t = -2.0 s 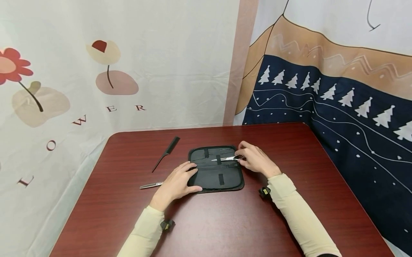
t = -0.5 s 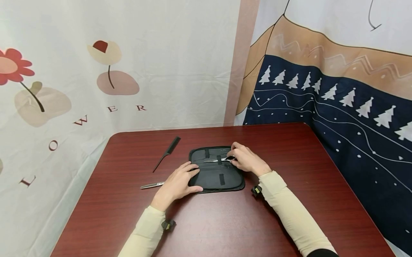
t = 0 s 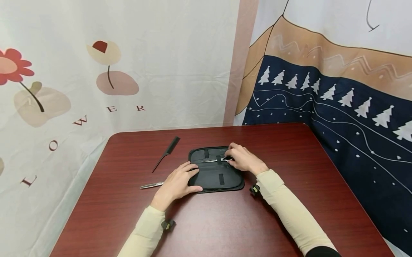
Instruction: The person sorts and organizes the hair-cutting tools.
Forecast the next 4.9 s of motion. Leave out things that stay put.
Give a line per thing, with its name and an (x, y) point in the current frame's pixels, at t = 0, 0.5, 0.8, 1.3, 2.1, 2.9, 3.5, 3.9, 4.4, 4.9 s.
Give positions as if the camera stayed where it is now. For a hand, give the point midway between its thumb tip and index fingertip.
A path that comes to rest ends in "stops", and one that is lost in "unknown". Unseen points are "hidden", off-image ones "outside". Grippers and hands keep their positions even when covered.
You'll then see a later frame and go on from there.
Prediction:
right hand: (220, 159) (218, 160) (216, 159) (215, 160) (216, 158) (226, 167) (230, 173) stops

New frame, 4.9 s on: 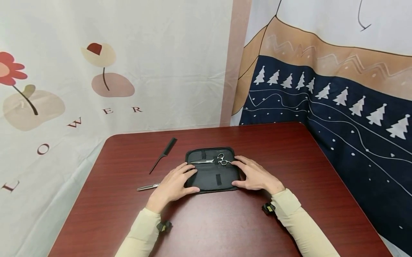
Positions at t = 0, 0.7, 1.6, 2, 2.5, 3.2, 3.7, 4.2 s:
silver thinning shears: (154, 186) (154, 186) (154, 186) (154, 186) (154, 186) (162, 185) stops
left hand: (192, 180) (187, 176) (153, 180) (150, 187) (154, 186) (155, 187) (156, 188) (151, 193)

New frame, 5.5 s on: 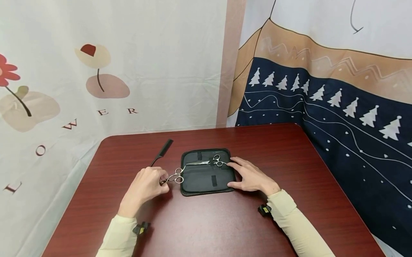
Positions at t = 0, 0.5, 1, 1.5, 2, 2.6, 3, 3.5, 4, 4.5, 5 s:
silver thinning shears: (165, 180) (178, 172) (187, 168) (193, 165) (197, 161) (193, 155) (195, 156) (199, 156) (204, 157) (206, 157) (209, 157)
left hand: (157, 184) (170, 176) (180, 172) (186, 168) (192, 163) (189, 157) (191, 157) (193, 157) (197, 158) (201, 157) (204, 158)
right hand: (222, 174) (222, 174) (222, 168) (218, 163) (215, 154) (209, 158) (208, 163) (205, 167) (207, 166) (210, 161) (213, 160)

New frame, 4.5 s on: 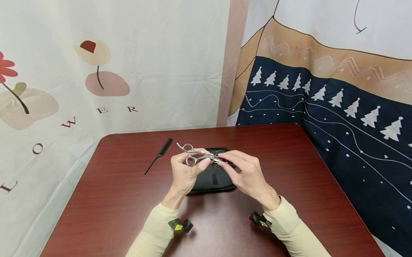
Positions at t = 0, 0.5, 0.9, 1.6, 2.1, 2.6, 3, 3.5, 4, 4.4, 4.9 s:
silver thinning shears: (209, 156) (211, 157) (212, 157) (214, 155) (216, 153) (217, 152) (218, 151) (217, 151) (216, 153) (216, 154) (215, 156)
left hand: (204, 157) (207, 158) (207, 159) (206, 155) (191, 146) (187, 146) (190, 149) (194, 151) (199, 156) (198, 158) (197, 162)
right hand: (213, 161) (215, 160) (216, 158) (220, 156) (222, 154) (224, 153) (225, 152) (225, 152) (224, 154) stops

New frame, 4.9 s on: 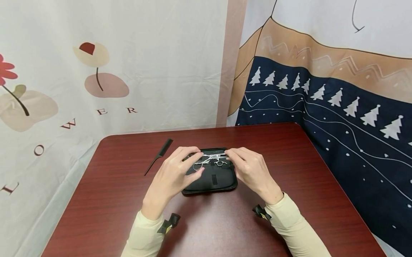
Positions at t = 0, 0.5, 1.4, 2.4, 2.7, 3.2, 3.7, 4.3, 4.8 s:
silver thinning shears: (214, 156) (213, 158) (212, 157) (208, 165) stops
left hand: (196, 162) (196, 164) (196, 165) (193, 173) (194, 174) (194, 175) (194, 175) (196, 171) (195, 161)
right hand: (222, 155) (222, 155) (218, 157) (214, 164) (217, 164) (218, 162) (219, 161) stops

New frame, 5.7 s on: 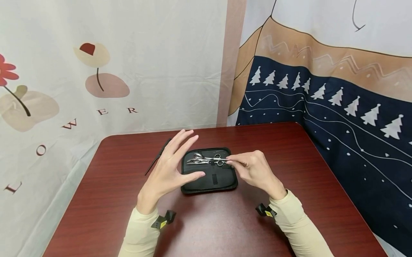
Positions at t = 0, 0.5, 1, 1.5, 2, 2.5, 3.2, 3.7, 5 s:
silver thinning shears: (214, 159) (217, 156) (217, 157) (218, 159) (217, 161) (216, 162) (216, 162) (212, 161) (192, 153)
left hand: (195, 157) (198, 158) (202, 160) (204, 161) (203, 160) (202, 162) (201, 163) (198, 162) (179, 156)

